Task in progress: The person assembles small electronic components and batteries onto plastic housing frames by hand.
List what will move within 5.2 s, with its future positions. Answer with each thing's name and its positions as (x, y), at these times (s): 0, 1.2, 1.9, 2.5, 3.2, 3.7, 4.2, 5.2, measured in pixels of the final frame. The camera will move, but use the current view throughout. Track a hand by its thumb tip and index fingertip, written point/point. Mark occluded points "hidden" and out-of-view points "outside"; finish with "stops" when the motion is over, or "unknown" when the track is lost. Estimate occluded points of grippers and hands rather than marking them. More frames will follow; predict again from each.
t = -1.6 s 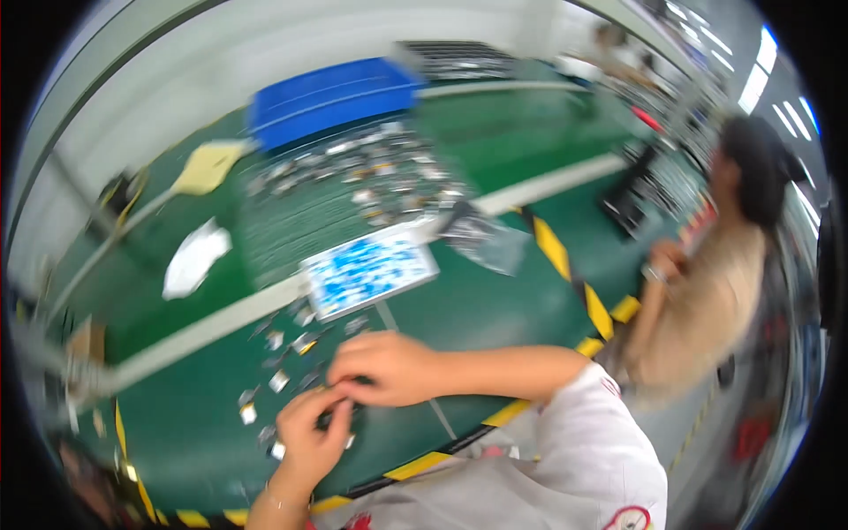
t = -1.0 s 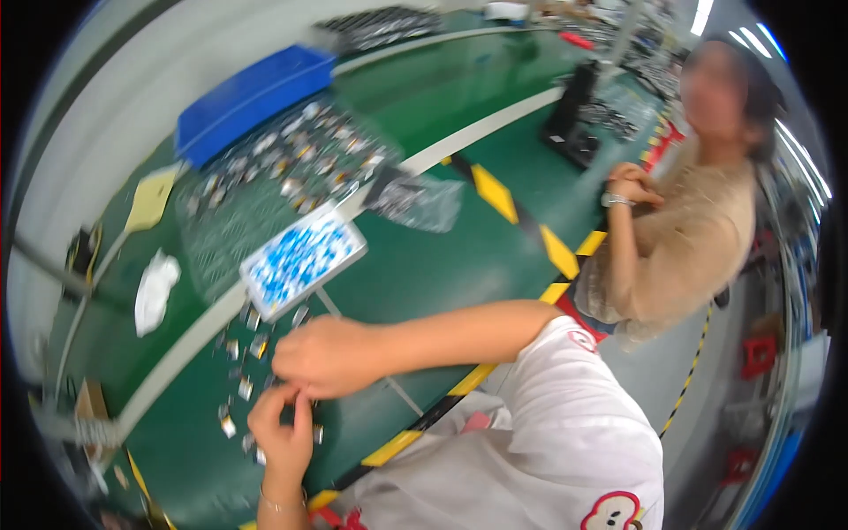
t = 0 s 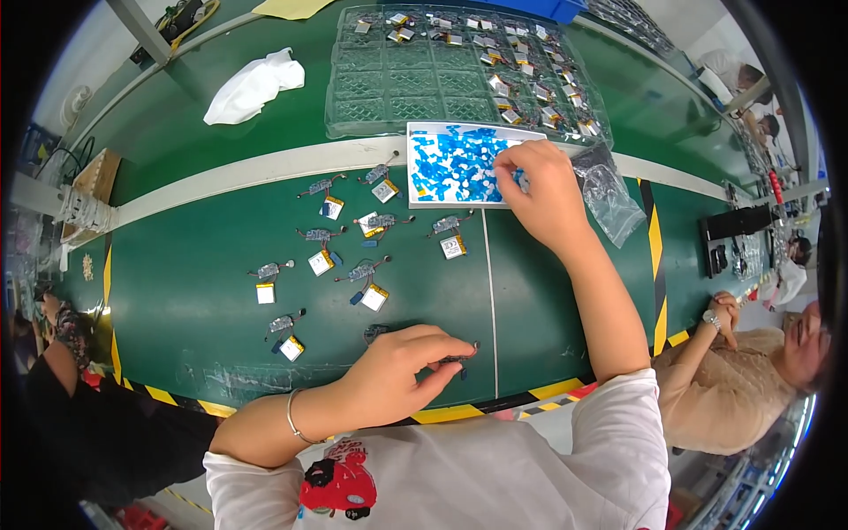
small battery with wired circuit board: (464, 358) hidden hidden hidden hidden hidden hidden (452, 338)
small battery with wired circuit board: hidden hidden hidden hidden (378, 272) (373, 264) (368, 268) (335, 276)
left hand: (455, 368)/(469, 351) (466, 360)/(460, 345) (476, 337)/(467, 321) (475, 339)/(467, 318) (406, 271)/(402, 211) (404, 259)/(409, 257) (396, 262)/(391, 255) (351, 261)/(352, 250)
right hand: (507, 172)/(507, 168) (469, 39)/(470, 27) (473, 28)/(475, 25) unknown

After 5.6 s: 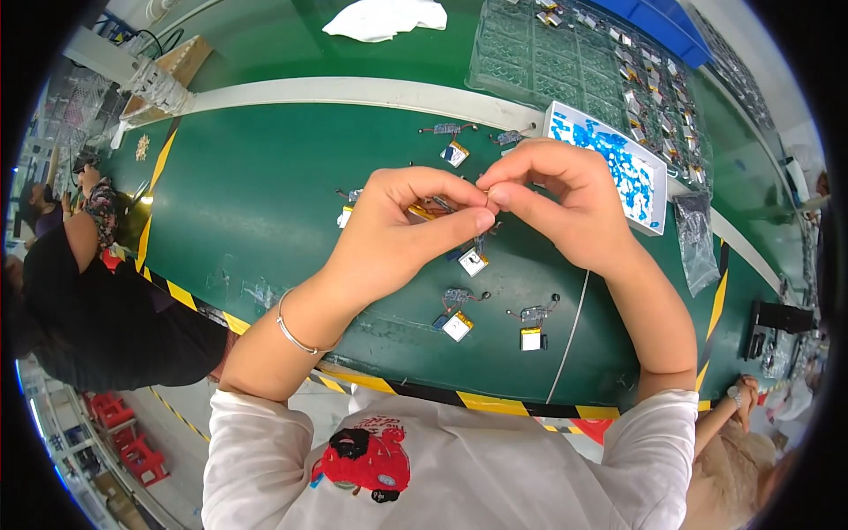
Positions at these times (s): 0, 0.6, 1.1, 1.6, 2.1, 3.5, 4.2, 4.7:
small battery with wired circuit board: (470, 216) (459, 218) (464, 215) (410, 297) (455, 323) stops
small battery with wired circuit board: (427, 209) (420, 222) (423, 216) (423, 210) (423, 204) (494, 191) (475, 200) (477, 219)
left hand: (482, 218)/(490, 212) (475, 223)/(476, 217) (473, 220)/(475, 214) (410, 284)/(405, 277) (442, 198)/(457, 198) (493, 211)/(499, 203) (490, 216)/(489, 214) (486, 232)/(491, 227)
right hand: (496, 201)/(485, 191) (491, 202)/(475, 185) (498, 202)/(498, 194) (607, 112)/(616, 116) (584, 119)/(581, 109) (523, 185)/(521, 181) (518, 203)/(515, 194) (524, 200)/(528, 198)

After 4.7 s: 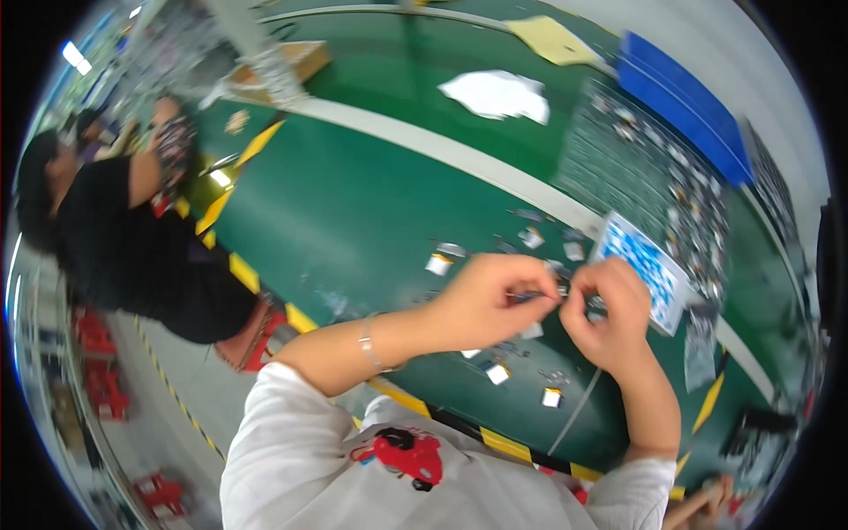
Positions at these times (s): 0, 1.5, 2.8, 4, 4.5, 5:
small battery with wired circuit board: (543, 293) (491, 201) (461, 212) (459, 221) (461, 220) (470, 220)
left hand: (547, 304)/(551, 302) (457, 184)/(460, 176) (449, 172)/(446, 174) (431, 187)/(436, 176) (433, 185)/(438, 180) (439, 184)/(440, 179)
right hand: (579, 288)/(585, 286) (660, 244)/(664, 243) (627, 339)/(630, 342) (599, 346)/(600, 349) stops

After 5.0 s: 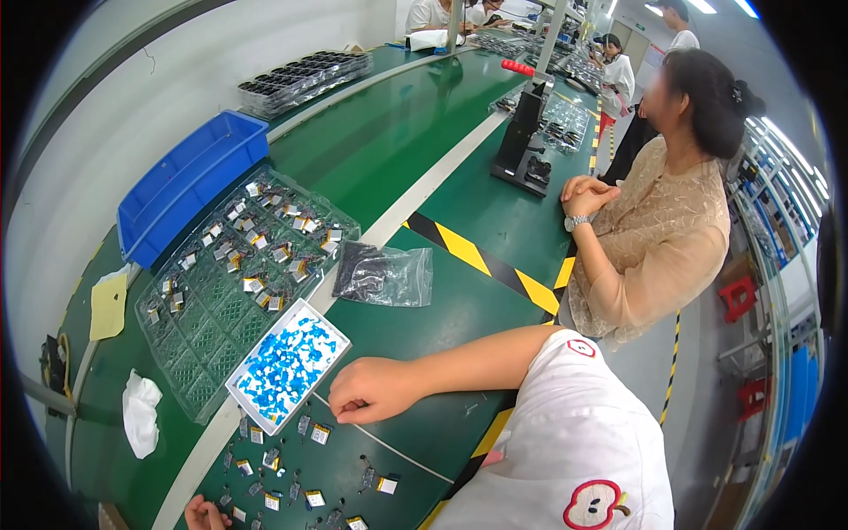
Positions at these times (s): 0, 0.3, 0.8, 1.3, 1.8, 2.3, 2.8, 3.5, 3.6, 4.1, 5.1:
right hand: (347, 421)/(351, 416) (347, 420)/(351, 415) (345, 420)/(347, 415) (344, 419)/(347, 414) (345, 419)/(348, 413) (342, 417)/(345, 411) (349, 409)/(348, 403) (349, 390)/(349, 389) (347, 394)/(346, 391) (204, 300)/(208, 292) (158, 339)/(156, 339)

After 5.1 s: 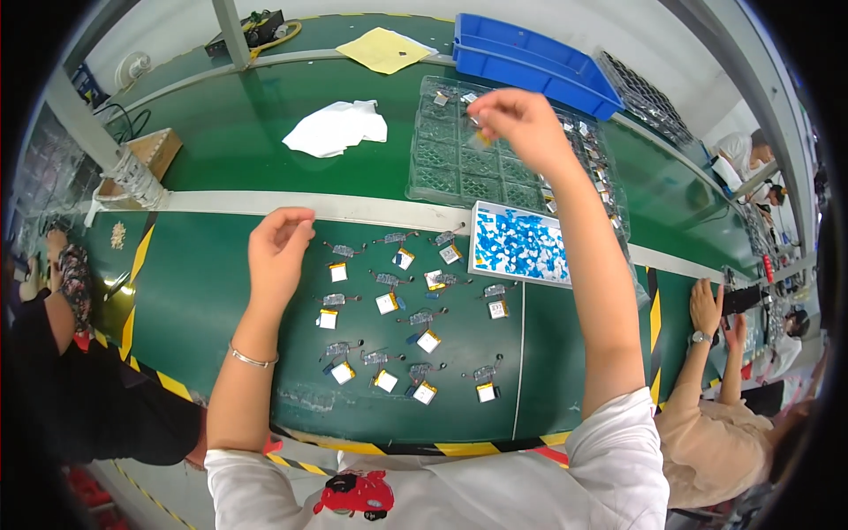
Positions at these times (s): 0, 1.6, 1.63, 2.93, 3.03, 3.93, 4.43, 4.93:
small battery with wired circuit board: (482, 131) (393, 285) (392, 284) (426, 298) (421, 301) (420, 305) (436, 293) (436, 270)
left hand: (312, 224)/(315, 217) (382, 271)/(389, 264) (379, 272)/(387, 263) (406, 285)/(420, 277) (407, 286)/(419, 278) (411, 290)/(427, 285) (428, 285)/(437, 275) (424, 270)/(423, 264)
right hand: (482, 115)/(474, 112) (386, 269)/(390, 261) (384, 267)/(388, 259) (439, 265)/(433, 255) (439, 270)/(435, 263) (439, 278)/(441, 273) (500, 229)/(499, 217) (459, 281)/(471, 273)

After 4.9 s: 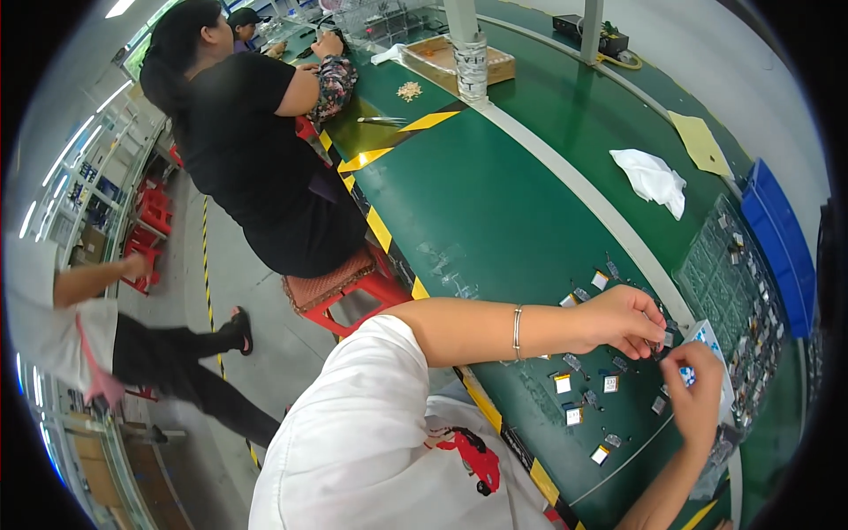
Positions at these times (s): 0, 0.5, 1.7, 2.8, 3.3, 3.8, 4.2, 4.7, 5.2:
small battery with wired circuit board: (662, 342) (663, 344) (657, 339) (656, 325) (654, 324) (658, 327) stops
left hand: (660, 334)/(658, 331) (661, 339)/(656, 335) (659, 321)/(660, 320) (658, 323)/(662, 313) (656, 321)/(660, 308) (659, 326)/(664, 311) (661, 322)/(658, 314) (656, 319)/(659, 313) (659, 319)/(655, 329)
right hand: (667, 363)/(677, 364) (654, 359)/(666, 365) (658, 349)/(668, 345) (654, 347)/(663, 340) (651, 345)/(661, 341) (655, 346)/(665, 340) (656, 346)/(669, 337) (653, 345)/(667, 340) (659, 348)/(665, 340)

